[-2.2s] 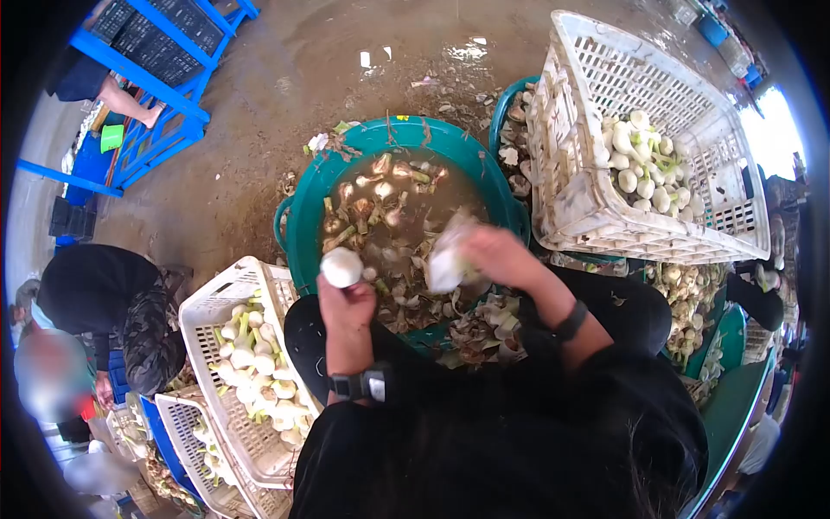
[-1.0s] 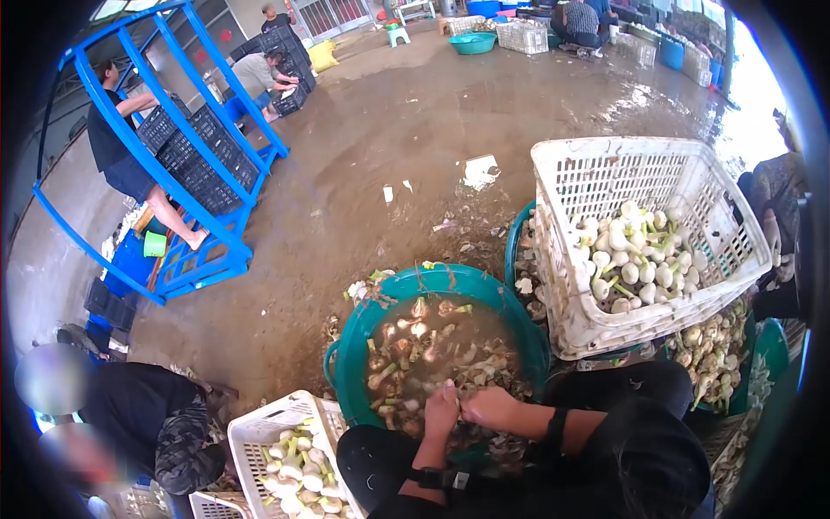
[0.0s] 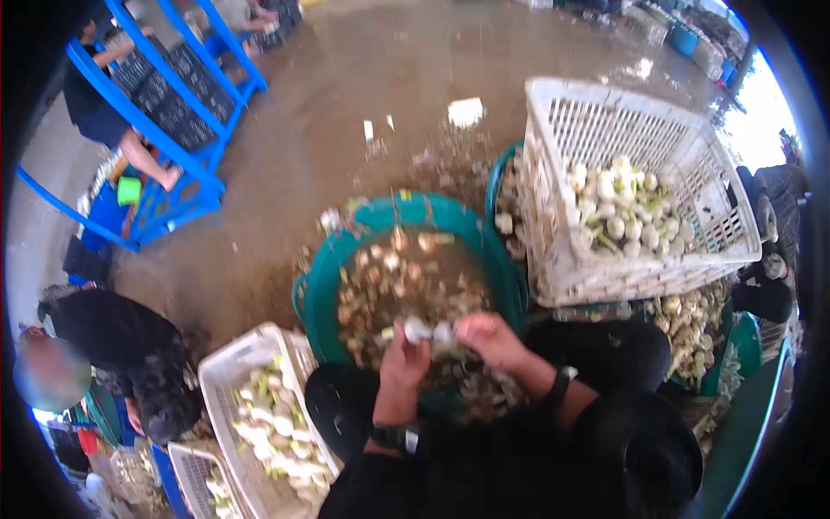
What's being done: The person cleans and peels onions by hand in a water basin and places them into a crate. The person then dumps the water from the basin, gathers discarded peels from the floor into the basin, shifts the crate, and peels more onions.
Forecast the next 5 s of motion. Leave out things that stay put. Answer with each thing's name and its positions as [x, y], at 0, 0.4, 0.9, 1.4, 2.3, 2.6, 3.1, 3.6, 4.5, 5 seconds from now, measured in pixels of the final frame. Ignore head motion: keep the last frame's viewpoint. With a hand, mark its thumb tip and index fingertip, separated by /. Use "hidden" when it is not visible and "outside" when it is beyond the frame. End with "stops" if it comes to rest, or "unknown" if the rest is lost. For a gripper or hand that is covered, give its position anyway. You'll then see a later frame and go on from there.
onion bulb with slim green stem: [416, 331] [413, 333] [386, 330] [394, 332] [427, 320] [651, 158] hidden hidden hidden hidden
pinkish onion bulb with short stem: hidden hidden hidden hidden hidden hidden [403, 318] [412, 333] [425, 340] [401, 324]
left hand: [391, 321]/[404, 319] [394, 317]/[395, 319] [384, 328]/[387, 328] [393, 325]/[396, 323] [379, 318]/[390, 317] [367, 322]/[380, 321] [384, 306]/[398, 310] [402, 315]/[411, 319] [417, 319]/[428, 317] [389, 323]/[391, 317]
right hand: [460, 327]/[456, 331] [433, 321]/[432, 320] [467, 299]/[468, 288] [431, 301]/[433, 304] [434, 283]/[417, 298] [424, 231]/[411, 233] [416, 319]/[425, 324] [424, 332]/[430, 345] [434, 328]/[440, 342] [451, 324]/[442, 325]

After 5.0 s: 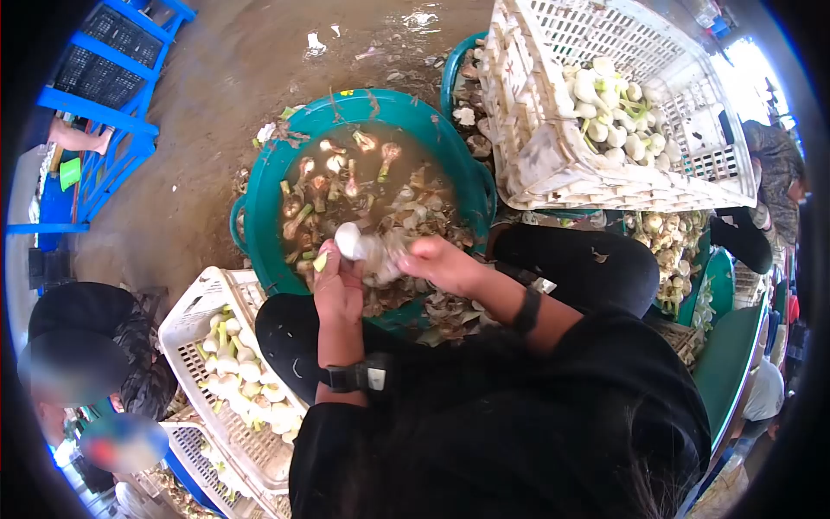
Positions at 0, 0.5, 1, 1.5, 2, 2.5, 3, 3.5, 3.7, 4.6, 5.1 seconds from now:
pinkish onion bulb with short stem: [348, 241] [215, 347] hidden hidden hidden hidden hidden hidden hidden hidden hidden
pale onion bulb with stem: hidden hidden hidden hidden [346, 241] [372, 256] [398, 250] [329, 243] [396, 197] hidden hidden
onion bulb with thick green stem: hidden hidden hidden [380, 163] [380, 163] [380, 163] [380, 163] [380, 163] [380, 163] [372, 244] [371, 253]
left hand: [333, 243]/[335, 234] [195, 358]/[193, 354] [344, 235]/[345, 231] [336, 230]/[335, 229] [334, 221]/[346, 227] [361, 236]/[369, 230] [399, 266]/[398, 244] [309, 241]/[325, 237] [318, 228]/[340, 225] [353, 215]/[367, 221] [368, 232]/[367, 217]
right hand: [407, 238]/[396, 239] [402, 213]/[398, 205] [364, 187]/[364, 182] [353, 198]/[357, 199] [357, 244]/[364, 248] [377, 256]/[385, 267] [404, 228]/[404, 235] [427, 224]/[425, 213] [417, 161]/[388, 181] [378, 248]/[391, 246] [385, 245]/[390, 258]

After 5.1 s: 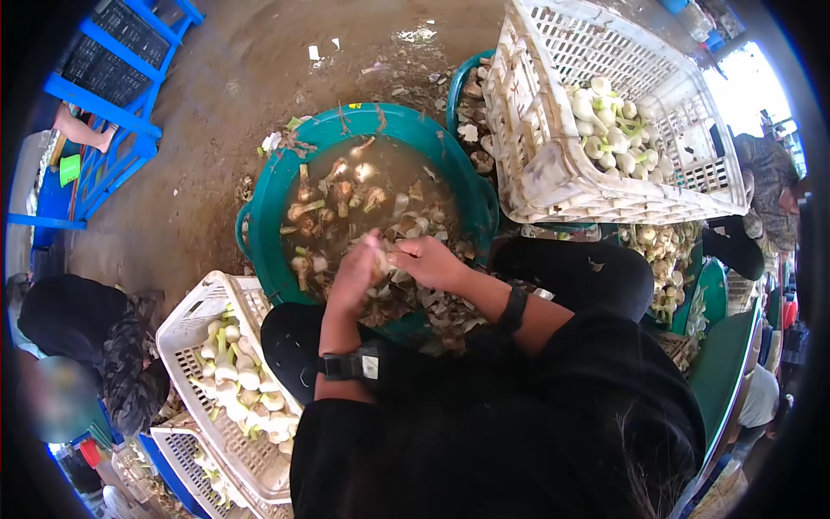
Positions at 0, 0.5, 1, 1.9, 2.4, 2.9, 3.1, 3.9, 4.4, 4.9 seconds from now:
onion bulb with thick green stem: [379, 262] [364, 247] [338, 258] [351, 252] [339, 266] hidden hidden hidden hidden hidden
large onion bulb: hidden hidden [378, 206] [378, 206] [378, 206] [355, 215] [348, 218] [372, 224] [395, 230] [397, 258]
left hand: [379, 240]/[377, 227] [344, 248]/[341, 242] [314, 254]/[328, 256] [332, 245]/[342, 255] [324, 258]/[339, 254] [288, 259]/[302, 265] [349, 224]/[337, 223] [358, 239]/[360, 239] [414, 233]/[380, 206] [427, 269]/[388, 232]
right hand: [395, 254]/[399, 267] [395, 246]/[389, 253] [454, 255]/[451, 245] [379, 251]/[382, 253] [400, 250]/[400, 247] [372, 214]/[368, 206] [362, 195]/[369, 211] [411, 245]/[408, 232] [411, 211]/[413, 212] [467, 245]/[465, 240]

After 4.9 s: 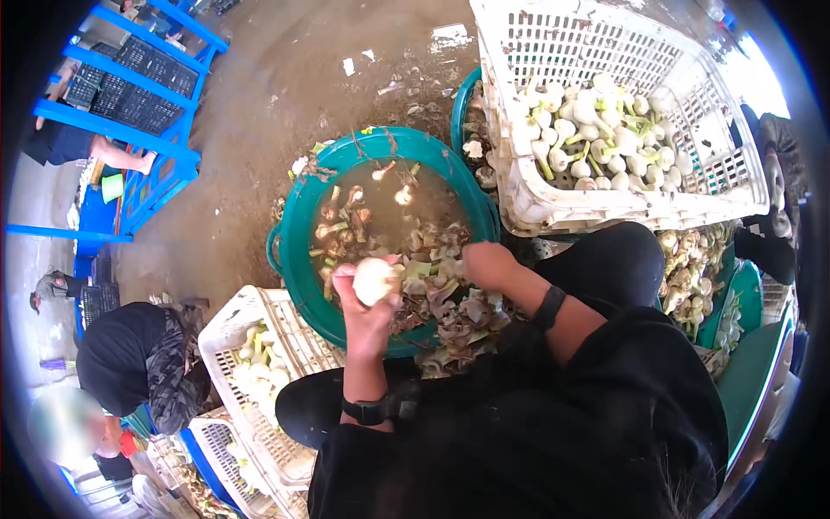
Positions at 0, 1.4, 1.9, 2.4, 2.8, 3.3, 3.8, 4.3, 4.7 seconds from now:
large onion bulb: [375, 280] [403, 279] [398, 280] [382, 284] [380, 286] [390, 296] [355, 295] [337, 302] hidden
left hand: [396, 291]/[365, 259] [408, 284]/[394, 255] [400, 278]/[394, 265] [379, 275]/[371, 276] [350, 275]/[379, 264] [371, 275]/[400, 276] [340, 286]/[357, 276] [312, 299]/[334, 286] [294, 300]/[307, 291]
right hand: [460, 263]/[460, 258] [418, 244]/[417, 249] [435, 217]/[432, 229] [402, 285]/[409, 284] [416, 250]/[416, 242] [398, 272]/[400, 278] [440, 312]/[448, 301] [408, 285]/[397, 283] [408, 193]/[408, 183]

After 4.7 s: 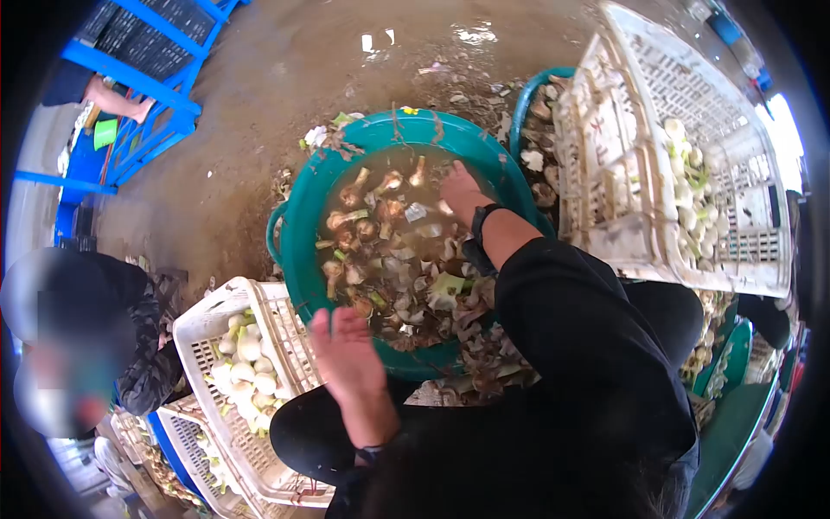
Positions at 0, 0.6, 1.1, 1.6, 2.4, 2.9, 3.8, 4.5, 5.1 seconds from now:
onion bulb with long green stem: [447, 204] [420, 316] [422, 319] [432, 308] hidden hidden hidden hidden hidden
small round onion bulb: hidden hidden hidden hidden hidden [354, 295] [421, 314] [345, 316] [710, 121]
small onion bulb with thin stem: [418, 176] [418, 176] [418, 176] [418, 176] [418, 176] [418, 176] [418, 176] [418, 176] [408, 235]
left hand: [311, 319]/[326, 306] [410, 286]/[414, 287] [401, 288]/[419, 281] [418, 301]/[417, 290] [277, 349]/[294, 338] [329, 308]/[341, 309] [422, 317]/[412, 297] [323, 308]/[341, 301] [356, 281]/[368, 273]
right hand: [446, 193]/[447, 181] [442, 328]/[453, 323] [441, 310]/[443, 318] [463, 282]/[448, 282] [372, 248]/[376, 242] [342, 270]/[345, 255] [432, 298]/[438, 304] [508, 245]/[494, 247] [415, 166]/[405, 150]

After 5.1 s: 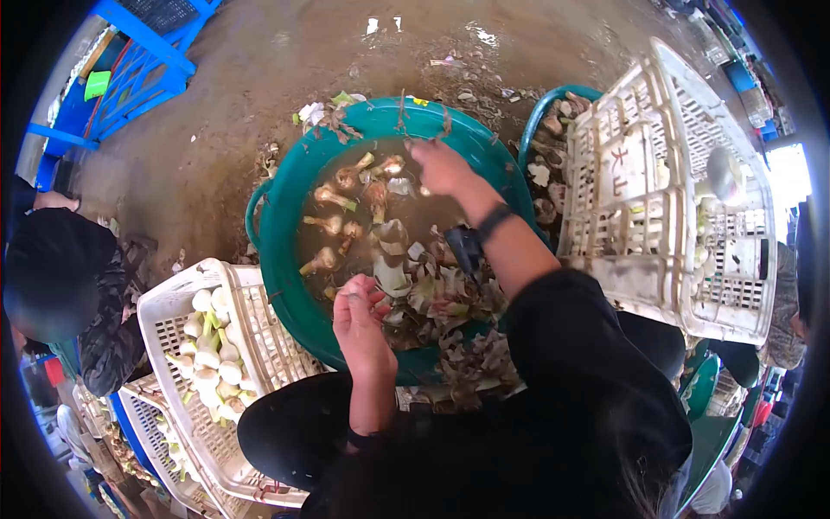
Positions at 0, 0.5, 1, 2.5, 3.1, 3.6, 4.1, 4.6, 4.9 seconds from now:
small onion bulb with thin stem: [408, 237] [389, 291] [416, 298] [422, 288] hidden hidden hidden hidden hidden
brown-skinned onion bulb: hidden [343, 313] [343, 313] hidden hidden [392, 329] [406, 331] [418, 331] [419, 329]
left hand: [348, 283]/[360, 274] [375, 275]/[389, 285] [403, 296]/[419, 287] [345, 296]/[374, 296] [261, 346]/[277, 329] [374, 294]/[387, 299] [396, 297]/[410, 298] [423, 319]/[407, 282] [439, 330]/[413, 288]
right hand: [419, 161]/[411, 142] [402, 306]/[408, 300] [429, 291]/[423, 303] [446, 262]/[411, 279] [329, 305]/[337, 292] [424, 339]/[428, 327] [432, 344]/[447, 337] [439, 322]/[441, 319] [452, 300]/[444, 297]

